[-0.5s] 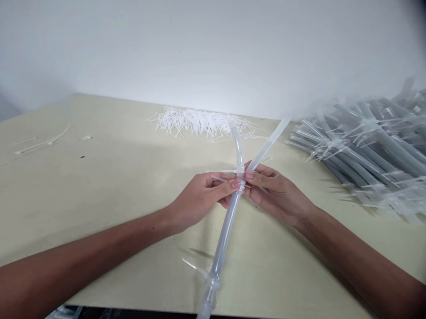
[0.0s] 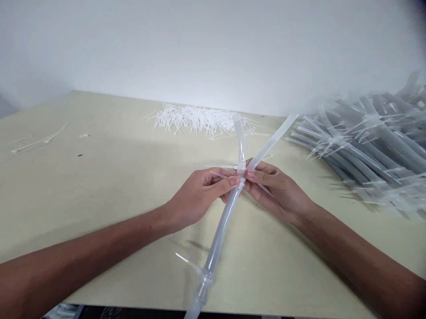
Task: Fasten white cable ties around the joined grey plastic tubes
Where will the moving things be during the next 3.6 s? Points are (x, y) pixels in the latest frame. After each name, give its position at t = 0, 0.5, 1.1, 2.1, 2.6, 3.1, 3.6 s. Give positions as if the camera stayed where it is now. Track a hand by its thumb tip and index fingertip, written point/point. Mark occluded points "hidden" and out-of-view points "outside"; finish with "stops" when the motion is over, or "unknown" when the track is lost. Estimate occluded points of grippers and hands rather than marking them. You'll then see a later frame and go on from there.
Y-shaped grey plastic tube assembly with white cable ties: (230, 206) (231, 201) (230, 201) (233, 195) (232, 195) (228, 192) (218, 178)
left hand: (241, 179)/(245, 187) (229, 167)/(229, 180) (227, 178)/(218, 190) (245, 191)/(250, 196) (247, 198)/(239, 203) (240, 182)/(234, 193) (227, 163)/(227, 172)
right hand: (245, 171)/(242, 168) (247, 166)/(238, 164) (244, 168)/(235, 168) (256, 158)/(240, 153) (258, 173)/(243, 152) (264, 170)/(247, 164) (264, 169)/(251, 168)

